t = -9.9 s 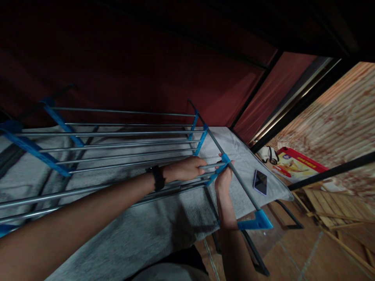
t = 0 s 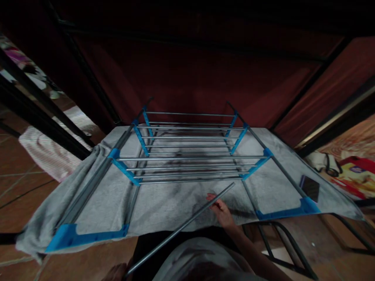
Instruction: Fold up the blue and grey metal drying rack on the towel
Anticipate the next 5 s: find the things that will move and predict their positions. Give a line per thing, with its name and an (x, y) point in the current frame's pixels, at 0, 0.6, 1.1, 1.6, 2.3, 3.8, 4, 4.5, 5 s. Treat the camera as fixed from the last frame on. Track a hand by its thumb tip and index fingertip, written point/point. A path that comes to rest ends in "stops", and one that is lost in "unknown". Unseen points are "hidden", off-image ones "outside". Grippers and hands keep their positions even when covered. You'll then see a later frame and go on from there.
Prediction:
grey metal rod: (182, 228) (189, 216) (190, 223) (190, 225) (191, 224) (197, 231) (199, 228) (201, 221) (200, 213)
right hand: (210, 204)/(207, 198) (229, 203)/(226, 205) (228, 215)/(227, 216) (229, 218)/(228, 219) (230, 218)/(229, 219) unknown

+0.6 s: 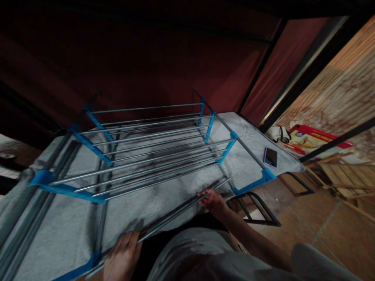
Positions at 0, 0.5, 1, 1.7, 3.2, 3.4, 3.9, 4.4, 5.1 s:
blue and grey metal rack: (161, 152) (161, 152) (161, 152) (161, 152) (161, 152) (161, 152) (163, 161) (164, 157) (165, 160)
grey metal rod: (170, 218) (172, 224) (173, 226) (174, 225) (179, 231) (182, 225) (182, 218) (181, 211) (185, 211)
left hand: (136, 241)/(139, 236) (148, 239)/(152, 234) (150, 241)/(155, 235) (151, 238)/(154, 235) (137, 260)/(139, 254) outside (100, 268)/(97, 258) (103, 250)/(99, 242) (102, 250)/(99, 243)
right hand: (207, 192)/(206, 194) (208, 203)/(207, 205) stops

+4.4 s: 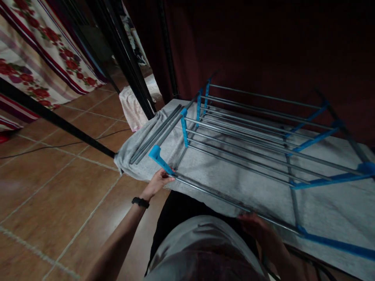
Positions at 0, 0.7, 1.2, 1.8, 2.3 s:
left hand: (175, 179)/(173, 173) (176, 178)/(173, 173) (174, 162)/(173, 171) stops

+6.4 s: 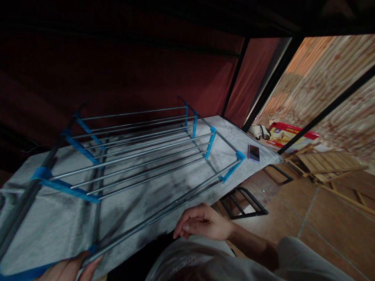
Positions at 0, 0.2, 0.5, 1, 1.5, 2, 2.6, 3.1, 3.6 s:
blue and grey metal rack: hidden (155, 161) (153, 162) (143, 172) stops
right hand: (184, 227)/(178, 238) (165, 246)/(155, 250) (155, 231)/(143, 232) (150, 214)/(136, 213) (147, 218)/(135, 215) (150, 218)/(138, 215) stops

